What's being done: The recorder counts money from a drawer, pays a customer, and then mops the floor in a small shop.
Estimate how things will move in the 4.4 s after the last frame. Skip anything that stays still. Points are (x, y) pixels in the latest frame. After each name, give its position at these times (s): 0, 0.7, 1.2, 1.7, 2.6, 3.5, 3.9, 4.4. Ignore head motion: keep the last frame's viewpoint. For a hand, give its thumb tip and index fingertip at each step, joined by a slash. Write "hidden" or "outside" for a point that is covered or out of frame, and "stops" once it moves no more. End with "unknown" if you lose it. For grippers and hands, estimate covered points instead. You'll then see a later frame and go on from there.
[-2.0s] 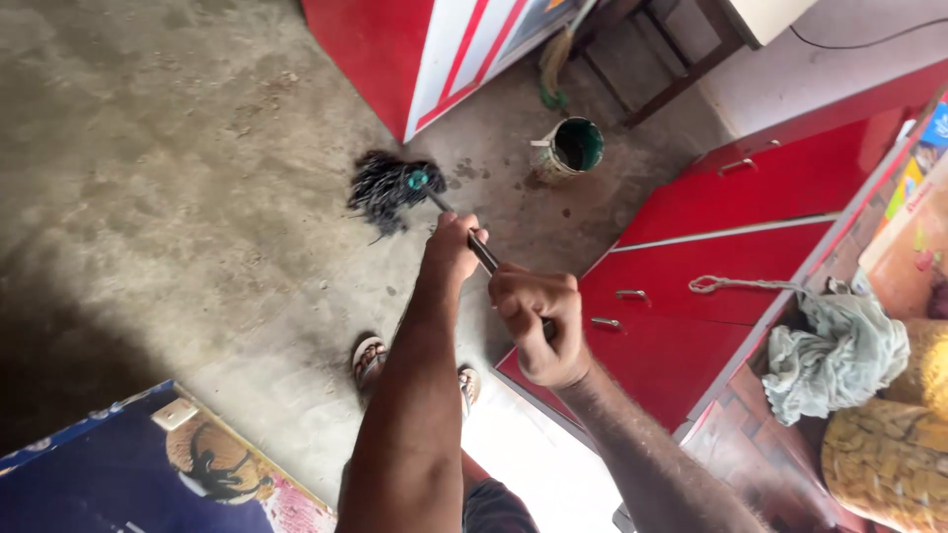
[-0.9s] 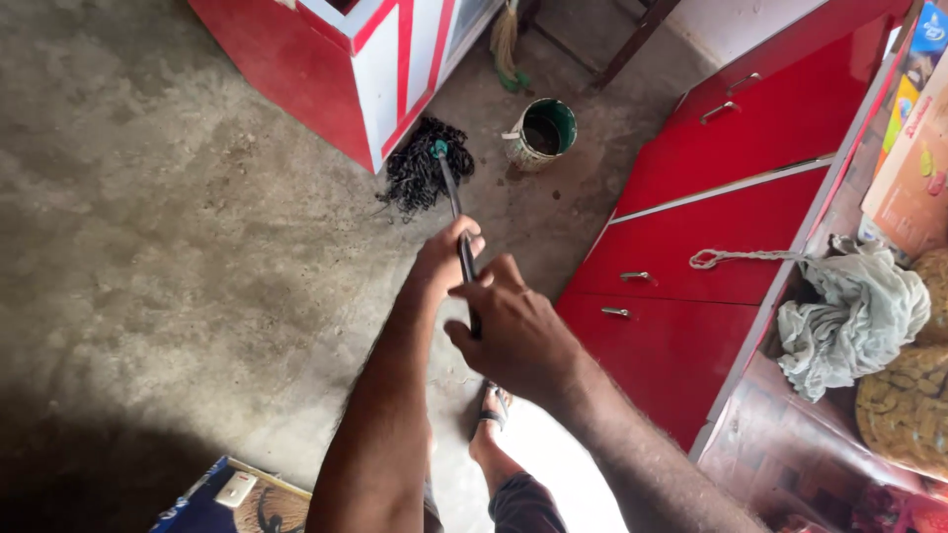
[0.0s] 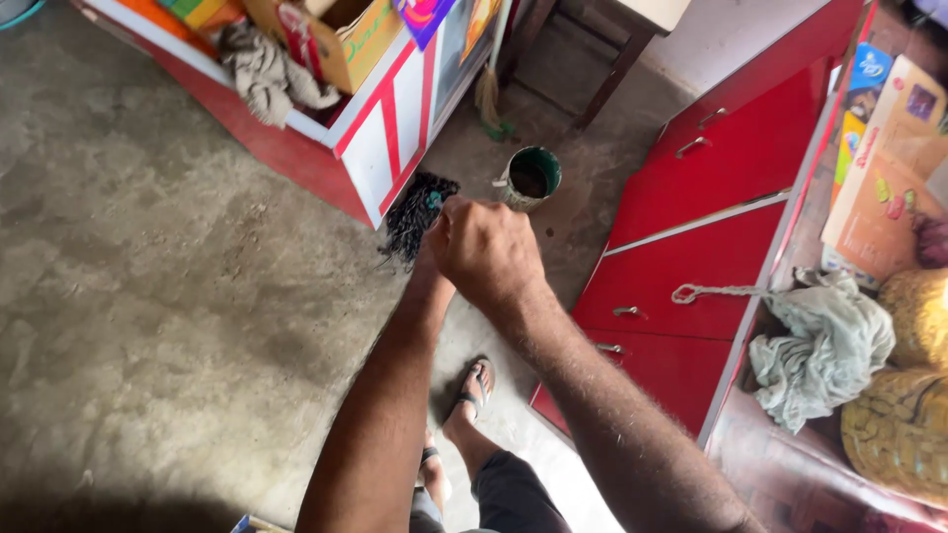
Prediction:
black string mop: (431, 200) (459, 171) (449, 149) (468, 129) (506, 80) (630, 190) (683, 171) (729, 79)
left hand: (475, 222)/(476, 217) (525, 219)/(514, 203) (509, 182)/(506, 162) (521, 189)/(516, 193) (529, 166)/(514, 168) (649, 269)/(625, 274) (661, 258)/(652, 256) (703, 176)/(695, 181)
right hand: (448, 218)/(460, 230) (540, 216)/(542, 219) (486, 103)/(496, 121) (559, 138)/(549, 174) (563, 65)/(549, 111) (715, 196)/(688, 237) (759, 222)/(738, 254) (890, 103)/(837, 131)

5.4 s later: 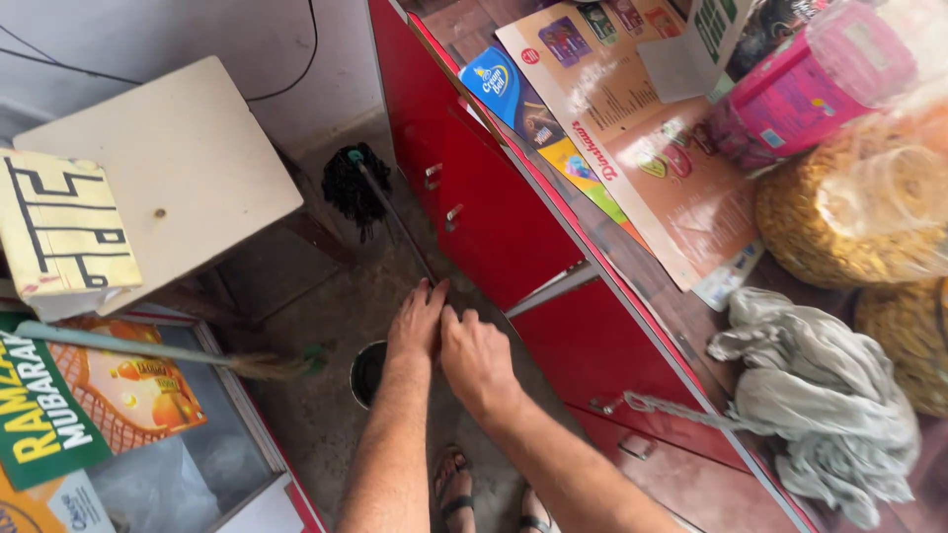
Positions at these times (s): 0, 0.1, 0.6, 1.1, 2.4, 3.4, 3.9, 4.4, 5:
black string mop: (357, 158) (351, 146) (380, 166) (379, 157) (362, 176) (399, 197) (395, 221) (416, 252) (410, 290)
left hand: (441, 314)/(444, 281) (446, 304)/(449, 267) (457, 306)/(449, 299) (465, 280)/(458, 273) (448, 290)/(436, 289) (450, 288)/(447, 270) (474, 330)/(457, 327) (516, 370)/(491, 363) (536, 348)/(507, 364)
right hand: (457, 333)/(453, 320) (463, 308)/(460, 297) (463, 364)/(462, 320) (462, 364)/(465, 307) (463, 336)/(459, 299) (468, 347)/(469, 327) (503, 409)/(492, 365) (572, 474)/(553, 412) (693, 532)/(663, 474)

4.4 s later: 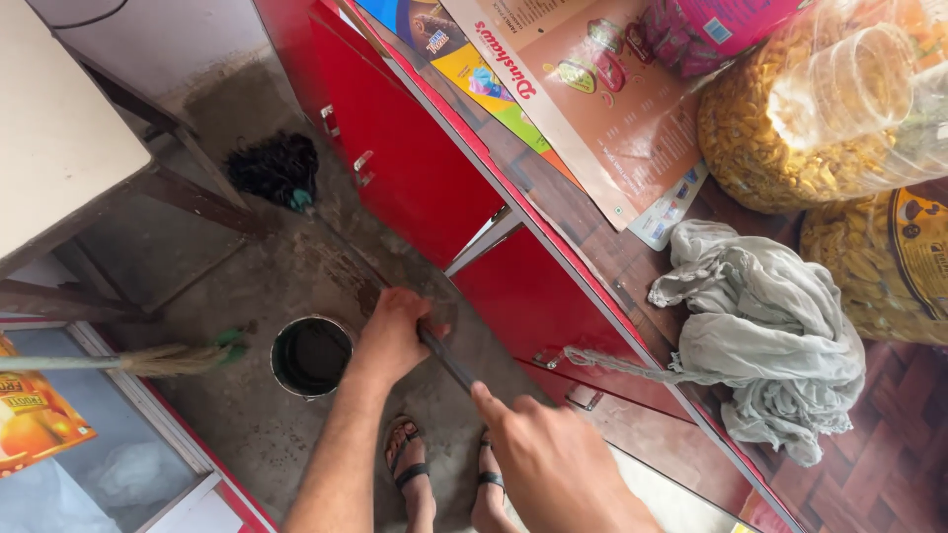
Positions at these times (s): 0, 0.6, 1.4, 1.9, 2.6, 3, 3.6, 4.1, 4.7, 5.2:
black string mop: (301, 200) (274, 249) (125, 292) (105, 255) (196, 282) (45, 231) (68, 292) (99, 272) (105, 373) (190, 418)
left hand: (448, 330)/(419, 325) (461, 304)/(430, 326) (265, 305)/(243, 299) (258, 284)/(249, 285) (300, 309)/(277, 323) (297, 283)/(255, 321) (295, 310)/(257, 333) (349, 303)/(315, 346) (446, 292)/(426, 347) (404, 284)/(380, 332)
right hand: (507, 446)/(483, 376) (641, 505)/(606, 439) (296, 395)/(299, 379) (241, 341)/(241, 292) (286, 407)/(287, 332) (307, 409)/(279, 308) (306, 366)/(316, 355) (363, 386)/(353, 326) (532, 393)/(549, 404) (452, 383)/(468, 380)

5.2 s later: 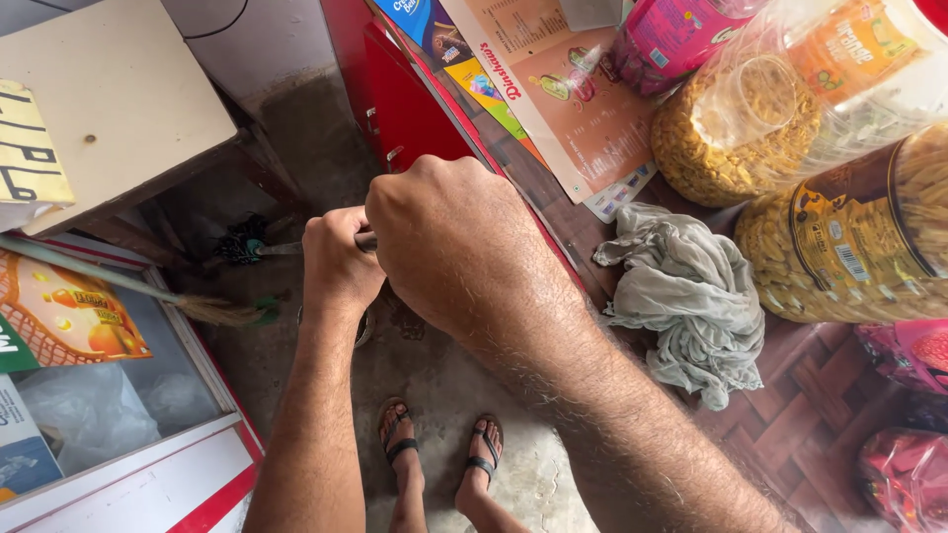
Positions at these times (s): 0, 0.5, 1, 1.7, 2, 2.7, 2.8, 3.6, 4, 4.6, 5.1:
black string mop: (253, 247) (291, 254) (284, 270) (359, 272) (352, 260) (199, 270) (214, 255) (204, 321) (212, 399) (230, 427) (208, 472)
left hand: (398, 217)/(378, 250) (379, 267)/(374, 268) (402, 273)/(390, 284) (476, 285)/(469, 274) (489, 283)/(482, 274) (365, 310)/(355, 291) (385, 285)/(372, 274) (352, 312)/(345, 323) (370, 383)/(365, 394) (401, 462)/(391, 469) (310, 415)/(296, 405)
right hand: (399, 227)/(410, 231) (427, 281)/(440, 290) (518, 333)/(525, 328) (545, 304)/(554, 298) (569, 279)/(574, 265) (413, 297)/(404, 287) (428, 279)/(416, 262) (395, 354)/(405, 356) (427, 475)/(429, 463) outside outside/(271, 529)

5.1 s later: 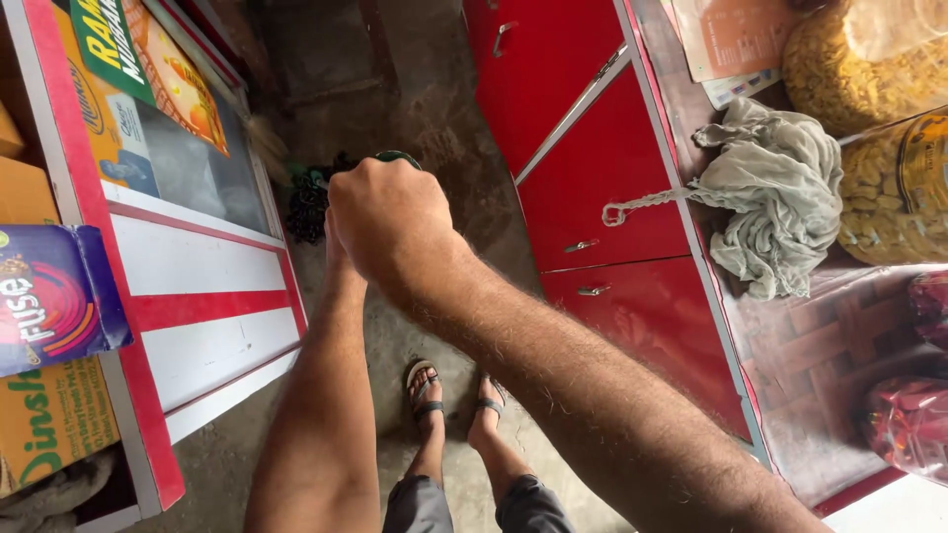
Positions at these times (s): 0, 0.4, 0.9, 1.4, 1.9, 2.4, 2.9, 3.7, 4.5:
black string mop: (311, 192) (323, 190) (323, 185) (319, 285) (332, 214) (337, 272) (349, 348) (415, 308) (393, 350)
left hand: (385, 208)/(373, 198) (409, 259)/(401, 254) (396, 237)/(383, 264) (452, 293)/(442, 316) (423, 252)/(409, 274) (424, 257)/(400, 279) (441, 304)/(433, 322) (496, 320)/(477, 341) (496, 345)/(482, 363)
right hand: (363, 229)/(375, 223) (406, 351)/(408, 321) (395, 334)/(402, 323) (498, 368)/(496, 364) (442, 344)/(448, 343) (453, 333)/(459, 324) (485, 365)/(485, 353) (526, 420)/(529, 381) (565, 417)/(566, 419)

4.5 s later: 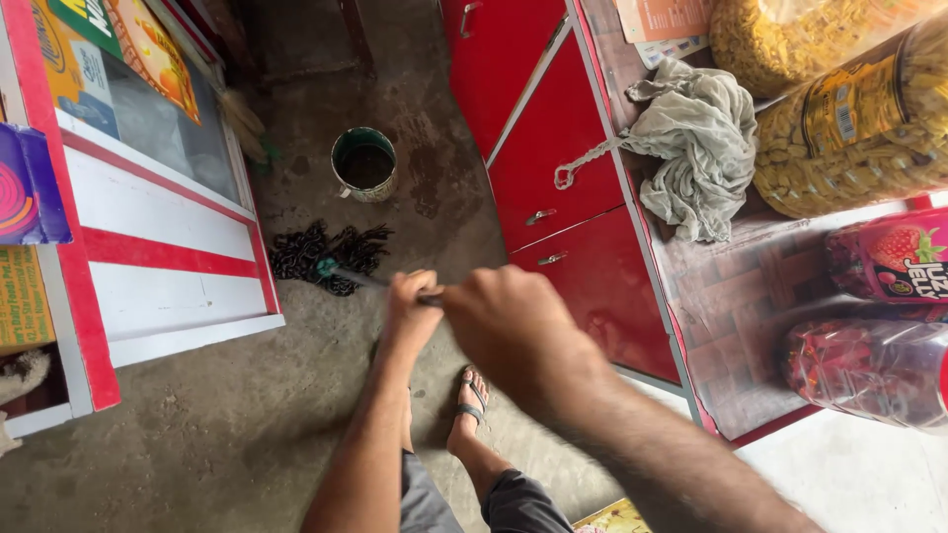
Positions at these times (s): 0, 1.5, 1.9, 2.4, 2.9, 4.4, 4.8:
black string mop: (327, 268) (403, 110) (396, 115) (388, 116) (367, 131) (269, 195) (263, 248)
small white and green bucket: (364, 163) (366, 147) (364, 147) (360, 151) (347, 167) (281, 236) (292, 287)
left hand: (439, 285)/(425, 301) (513, 178)/(509, 180) (502, 188)/(497, 193) (495, 180)/(487, 190) (484, 188)/(479, 197) (386, 214)/(379, 228) (399, 258)/(392, 273)
right hand: (478, 316)/(480, 319) (531, 195)/(541, 183) (523, 206)/(534, 200) (519, 206)/(535, 190) (518, 207)/(522, 201) (412, 234)/(414, 232) (437, 271)/(443, 283)

